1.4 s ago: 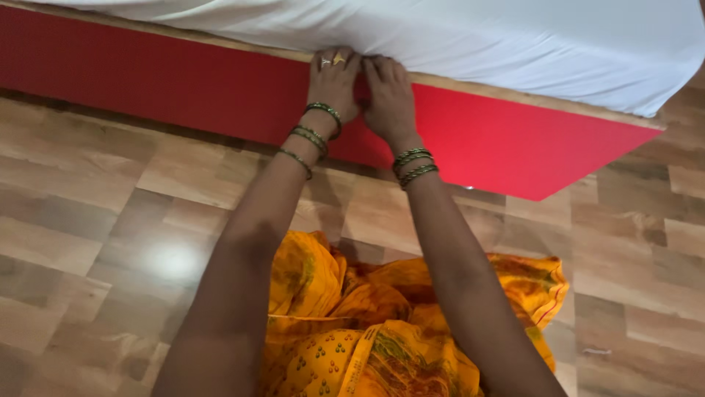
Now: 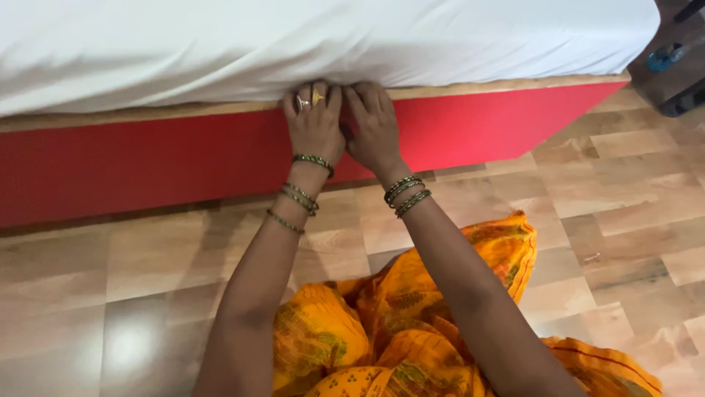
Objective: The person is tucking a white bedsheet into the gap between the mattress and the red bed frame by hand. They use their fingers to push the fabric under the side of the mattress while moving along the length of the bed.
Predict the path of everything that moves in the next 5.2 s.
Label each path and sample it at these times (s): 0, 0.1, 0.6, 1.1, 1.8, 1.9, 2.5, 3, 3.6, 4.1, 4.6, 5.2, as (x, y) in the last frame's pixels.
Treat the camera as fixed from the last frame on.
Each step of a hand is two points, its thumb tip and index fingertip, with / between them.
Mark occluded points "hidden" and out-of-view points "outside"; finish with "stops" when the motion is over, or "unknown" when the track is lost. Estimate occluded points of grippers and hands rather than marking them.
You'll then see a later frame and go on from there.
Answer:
white bedsheet: (319, 44) (315, 53) (328, 53) (328, 58) (321, 63) (321, 63) (331, 65) (351, 47) (370, 21) (368, 36) (354, 15) (376, 36)
left hand: (332, 115)/(336, 87) (335, 116)/(336, 86) (328, 122)/(334, 87) (331, 114)/(334, 94) (463, 293)/(476, 268) (502, 372)/(524, 348) (484, 357)/(497, 334) (450, 196)/(461, 181) (343, 104)/(346, 83) (338, 129)/(345, 86) (348, 123)/(352, 93) (338, 125)/(343, 84)
right hand: (343, 124)/(345, 87) (344, 128)/(345, 88) (343, 127)/(347, 88) (343, 119)/(344, 98) (344, 120)/(341, 90) (341, 125)/(339, 92) (326, 124)/(332, 96) (364, 122)/(373, 95) (351, 117)/(355, 83) (355, 122)/(364, 81) (353, 121)/(364, 87) (347, 120)/(357, 81)

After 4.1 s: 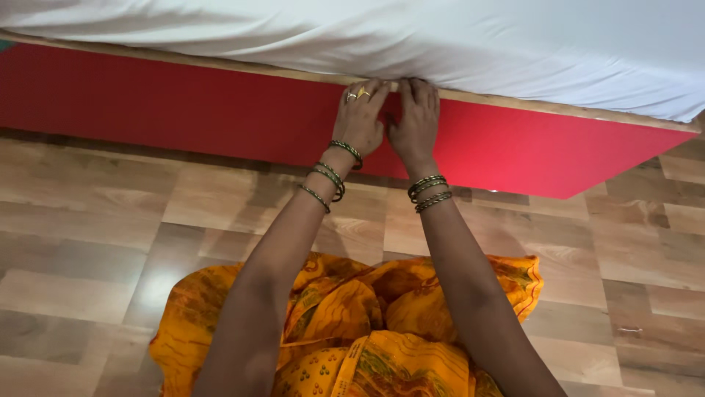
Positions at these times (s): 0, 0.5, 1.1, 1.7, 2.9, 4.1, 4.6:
white bedsheet: (413, 42) (402, 23) (421, 43) (415, 30) (425, 48) (438, 53) (456, 61)
left hand: (375, 120)/(386, 83) (385, 117)/(393, 91) (377, 118)/(387, 83) (376, 106)/(380, 87) (367, 103)/(368, 99) (362, 108)/(362, 95) (354, 126)/(360, 83)
right hand: (392, 117)/(403, 81) (388, 115)/(401, 85) (385, 114)/(398, 80) (372, 115)/(382, 84) (361, 126)/(373, 93) (362, 126)/(369, 94) (361, 130)/(371, 84)

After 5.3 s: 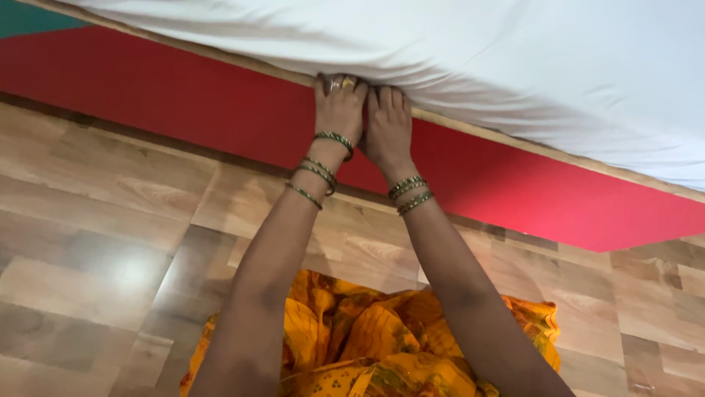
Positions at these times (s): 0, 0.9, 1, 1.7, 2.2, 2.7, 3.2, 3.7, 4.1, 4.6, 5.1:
white bedsheet: (463, 53) (484, 61) (467, 55) (454, 67) (418, 59) (438, 37) (436, 35) (428, 37) (413, 36) (407, 44) (313, 35)
left hand: (359, 97)/(362, 87) (355, 107)/(365, 80) (357, 106)/(364, 79) (367, 125)/(371, 80) (369, 115)/(382, 88) (370, 112)/(379, 84) (379, 103)/(389, 67) (377, 97)/(388, 81) (378, 96)/(386, 78) (370, 110)/(390, 79) (380, 106)/(382, 83)
right hand: (363, 125)/(371, 86) (363, 123)/(376, 79) (364, 125)/(373, 82) (371, 126)/(382, 82) (390, 124)/(394, 91) (379, 119)/(394, 83) (400, 100)/(415, 77) (391, 103)/(401, 84) (392, 103)/(402, 78) (385, 116)/(401, 84) (380, 114)/(387, 83)

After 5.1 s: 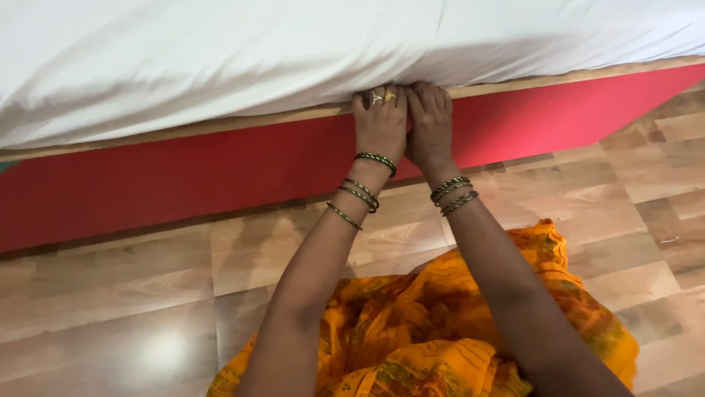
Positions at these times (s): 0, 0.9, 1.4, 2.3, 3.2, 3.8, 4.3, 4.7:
white bedsheet: (319, 51) (357, 59) (362, 53) (435, 46) (438, 49) (451, 43) (447, 56) (483, 56)
left hand: (401, 110)/(399, 85) (388, 123)/(396, 90) (394, 107)/(393, 93) (390, 117)/(398, 85) (389, 127)/(393, 86) (387, 125)/(394, 95) (389, 114)/(392, 95) (382, 124)/(392, 83)
right hand: (402, 117)/(406, 86) (396, 126)/(410, 90) (400, 124)/(403, 91) (400, 120)/(414, 86) (400, 132)/(412, 87) (404, 132)/(414, 96) (397, 122)/(407, 93) (392, 120)/(412, 74)

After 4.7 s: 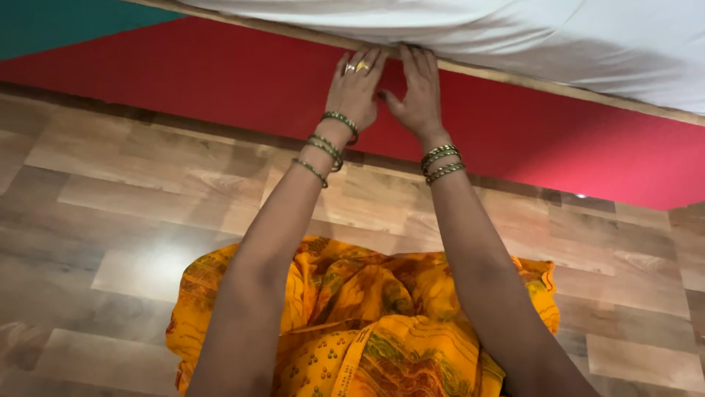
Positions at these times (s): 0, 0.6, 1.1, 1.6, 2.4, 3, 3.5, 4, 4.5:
white bedsheet: (479, 29) (441, 30) (466, 42) (483, 39) (484, 48) (489, 54) (412, 51) (395, 46) (404, 45)
left hand: (371, 95)/(382, 51) (360, 103)/(369, 75) (364, 105)/(364, 56) (361, 103)/(361, 60) (361, 105)/(364, 60) (350, 93)/(360, 60) (366, 88)/(372, 65) (370, 95)/(373, 51) (365, 89)/(369, 61)
right hand: (381, 92)/(403, 43) (374, 113)/(387, 69) (370, 103)/(385, 60) (375, 106)/(385, 71) (366, 110)/(385, 64) (369, 108)/(382, 68) (378, 103)/(385, 73) (377, 103)/(397, 59) (371, 101)/(379, 66)

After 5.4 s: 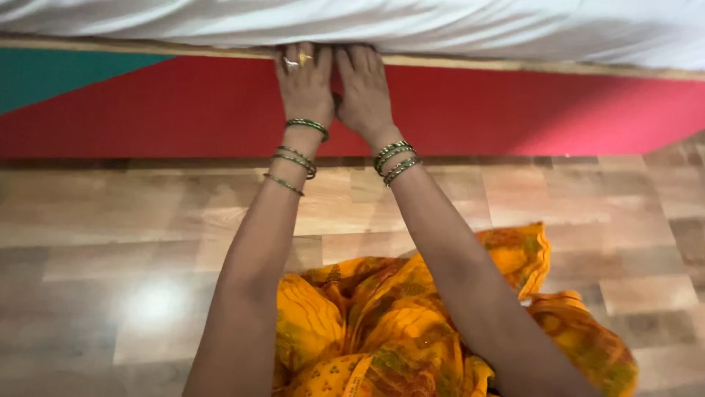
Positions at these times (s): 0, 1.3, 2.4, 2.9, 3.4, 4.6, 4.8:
white bedsheet: (391, 24) outside (343, 6) (344, 31) (371, 23) (368, 7) outside
left hand: (324, 75)/(325, 48) (327, 63)/(328, 38) (329, 77)/(331, 50) (332, 84)/(331, 51) (341, 101)/(339, 53) (332, 108)/(336, 54) (335, 104)/(340, 50)
right hand: (335, 92)/(341, 49) (348, 78)/(348, 37) (341, 83)/(346, 49) (346, 86)/(350, 53) (348, 99)/(358, 54) (359, 99)/(364, 59) (377, 87)/(388, 56)

